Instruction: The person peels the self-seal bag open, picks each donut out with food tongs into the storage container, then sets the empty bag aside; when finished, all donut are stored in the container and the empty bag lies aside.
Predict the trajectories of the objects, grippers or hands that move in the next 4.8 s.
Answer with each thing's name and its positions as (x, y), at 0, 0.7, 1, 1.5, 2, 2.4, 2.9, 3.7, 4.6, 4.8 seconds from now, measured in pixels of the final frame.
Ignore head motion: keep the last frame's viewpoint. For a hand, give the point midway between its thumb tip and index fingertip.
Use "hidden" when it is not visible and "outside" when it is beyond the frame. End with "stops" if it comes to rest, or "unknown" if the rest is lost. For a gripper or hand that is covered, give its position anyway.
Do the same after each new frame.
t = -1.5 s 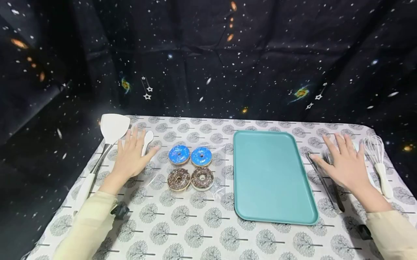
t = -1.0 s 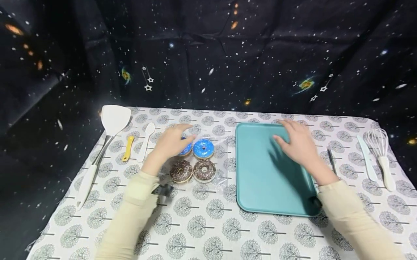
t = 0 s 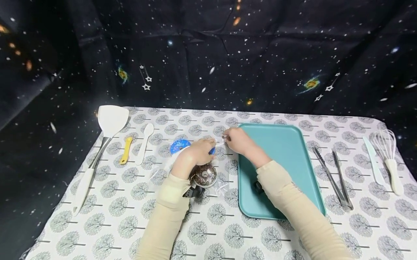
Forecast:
right hand: (221, 137) (223, 137) (223, 135) (223, 135) (220, 143) (227, 147) (218, 152) (227, 156) (228, 163) (225, 163)

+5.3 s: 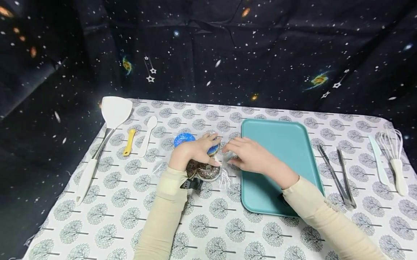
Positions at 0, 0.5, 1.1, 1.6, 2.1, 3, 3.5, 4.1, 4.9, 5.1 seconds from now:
right hand: (222, 159) (222, 167) (232, 170) (220, 176) (235, 179) (261, 181) (267, 182) (303, 164) (332, 168) (333, 169)

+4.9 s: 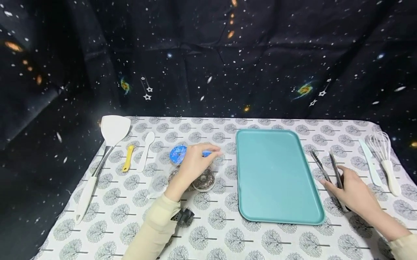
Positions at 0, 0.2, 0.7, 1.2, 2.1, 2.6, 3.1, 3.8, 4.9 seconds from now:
metal food tongs: (331, 179) (332, 180) (321, 163) (271, 165) (228, 173) (220, 177) (220, 177) (249, 173) (273, 151)
chocolate sprinkled donut: (203, 180) (203, 180) (203, 180) (203, 180) (203, 180) (199, 179) (199, 179) (220, 170) (251, 140)
right hand: (324, 172) (325, 172) (318, 165) (274, 166) (235, 170) (230, 175) (230, 175) (254, 172) (277, 151)

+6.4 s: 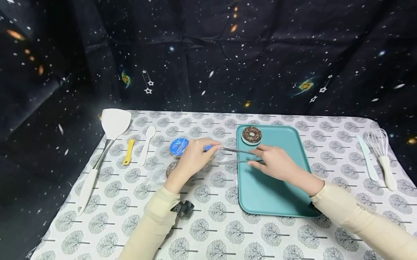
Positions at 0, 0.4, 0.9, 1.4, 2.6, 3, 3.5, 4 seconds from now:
metal food tongs: (238, 157) (229, 154) (228, 154) (228, 154) (268, 161) (294, 157) (312, 147) (310, 146)
blue frosted donut: (207, 149) (207, 149) (207, 148) (208, 149) (238, 156) (264, 147) (284, 135) (283, 135)
right hand: (245, 157) (235, 154) (232, 154) (231, 154) (270, 162) (297, 160) (314, 150) (312, 149)

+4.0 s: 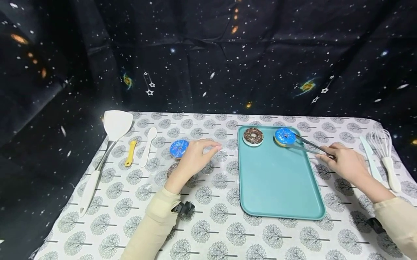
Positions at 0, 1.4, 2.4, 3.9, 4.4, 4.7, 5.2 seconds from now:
metal food tongs: (312, 147) (263, 158) (213, 151) (207, 150) (212, 151) (225, 152) (251, 156)
blue frosted donut: (180, 149) (180, 149) (180, 149) (178, 147) (184, 148) (201, 148) (222, 152)
right hand: (313, 150) (264, 160) (217, 152) (209, 154) (215, 151) (227, 153) (254, 157)

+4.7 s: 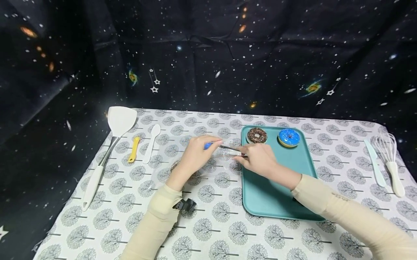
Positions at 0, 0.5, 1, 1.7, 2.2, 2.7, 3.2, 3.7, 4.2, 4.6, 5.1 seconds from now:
metal food tongs: (229, 151) (255, 156) (280, 167) (300, 186) (297, 184) (294, 173) (266, 156) (233, 161) (213, 162) (210, 162) (207, 161)
blue frosted donut: (205, 147) (226, 151) (249, 160) (267, 181) (264, 180) stops
right hand: (231, 153) (258, 158) (286, 170) (307, 187) (306, 187) (302, 177) (269, 158) (239, 160) (218, 160) (214, 161) (211, 160)

